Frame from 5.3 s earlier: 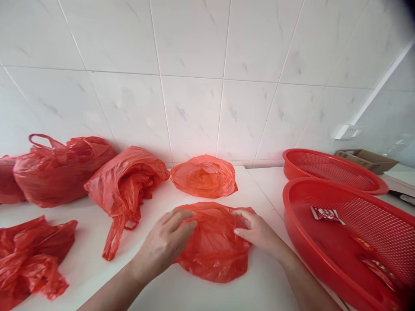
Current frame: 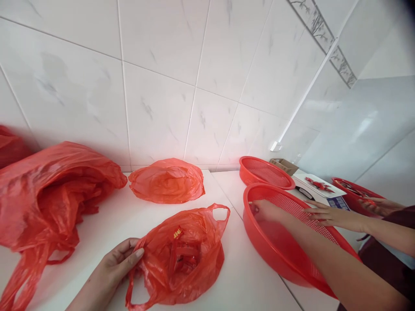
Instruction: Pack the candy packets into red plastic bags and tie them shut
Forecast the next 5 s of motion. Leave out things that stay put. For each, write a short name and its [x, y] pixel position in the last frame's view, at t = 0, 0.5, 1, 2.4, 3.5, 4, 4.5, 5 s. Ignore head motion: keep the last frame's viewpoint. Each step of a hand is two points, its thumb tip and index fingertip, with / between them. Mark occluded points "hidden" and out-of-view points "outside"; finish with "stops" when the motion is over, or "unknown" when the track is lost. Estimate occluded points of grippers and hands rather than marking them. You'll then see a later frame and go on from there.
red plastic bag: [183, 256] [184, 256] [182, 258] [179, 232] [191, 234] [187, 244] [169, 272] [184, 237]

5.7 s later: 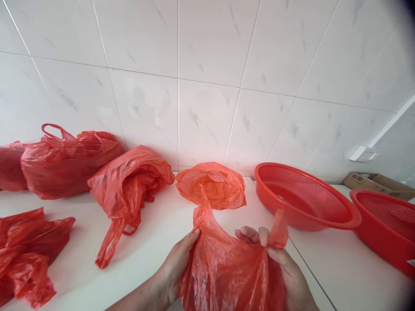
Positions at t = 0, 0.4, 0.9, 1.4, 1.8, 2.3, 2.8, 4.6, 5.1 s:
red plastic bag: [230, 272] [217, 271] [223, 288] [224, 283] [221, 288] [221, 292] [230, 299] [239, 284] [163, 304]
left hand: [203, 229]/[212, 236] [203, 231]/[207, 237] [237, 262]/[232, 255] [216, 238]/[226, 252] [229, 265]/[226, 255] [221, 259]/[219, 257] [228, 279]/[235, 282] unknown
right hand: [268, 247]/[267, 249] [250, 236]/[231, 233] [227, 248]/[227, 265] [247, 245]/[223, 249] [221, 261]/[225, 249] [219, 271]/[218, 254] [233, 264]/[224, 253] [249, 236]/[251, 237] [259, 236]/[261, 233]

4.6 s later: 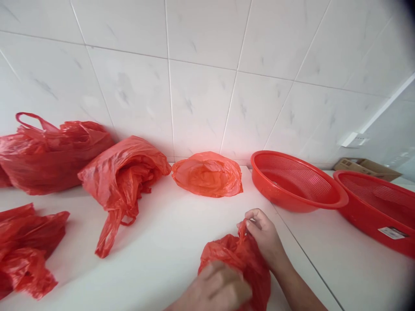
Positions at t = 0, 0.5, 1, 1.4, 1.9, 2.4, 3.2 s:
red plastic bag: [237, 263] [172, 283] [21, 219] [73, 205] stops
red plastic bag: [207, 175] [207, 175] [207, 175] [207, 175] [209, 186] [227, 234] [213, 251]
right hand: [245, 220]/[247, 221] [254, 220]/[256, 217] [247, 220]/[247, 222] [236, 224]/[236, 228] [234, 236]/[227, 232] [233, 246]/[227, 228] [232, 284]/[221, 257]

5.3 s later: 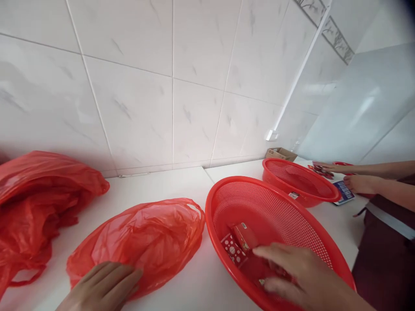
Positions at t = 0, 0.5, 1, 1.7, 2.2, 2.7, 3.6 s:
red plastic bag: hidden [142, 253] [151, 253] stops
pair of red candy packets, one polka-dotted: [238, 244] [241, 226] [243, 212] [150, 248] stops
small dark red candy packet: [265, 282] hidden hidden hidden hidden [216, 206] [160, 236]

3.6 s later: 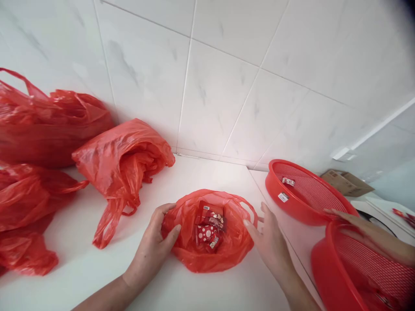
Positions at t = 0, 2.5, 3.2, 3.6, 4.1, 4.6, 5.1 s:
red plastic bag: [209, 232] [211, 233] [239, 218] [230, 216] [210, 221] [217, 208] [205, 209]
pair of red candy packets, one polka-dotted: [207, 228] [207, 228] [207, 228] [204, 225] [200, 221] hidden hidden
left hand: [177, 223]/[175, 206] [181, 219]/[168, 200] [189, 167]/[190, 168] [197, 142]/[193, 151] [191, 261]/[189, 214] [202, 193]/[202, 190] [200, 192]/[200, 199]
right hand: [248, 220]/[259, 204] [288, 252]/[301, 219] [317, 174]/[311, 176] [304, 176]/[294, 173] [226, 228]/[227, 220] [259, 195]/[236, 188] [211, 198]/[210, 196]

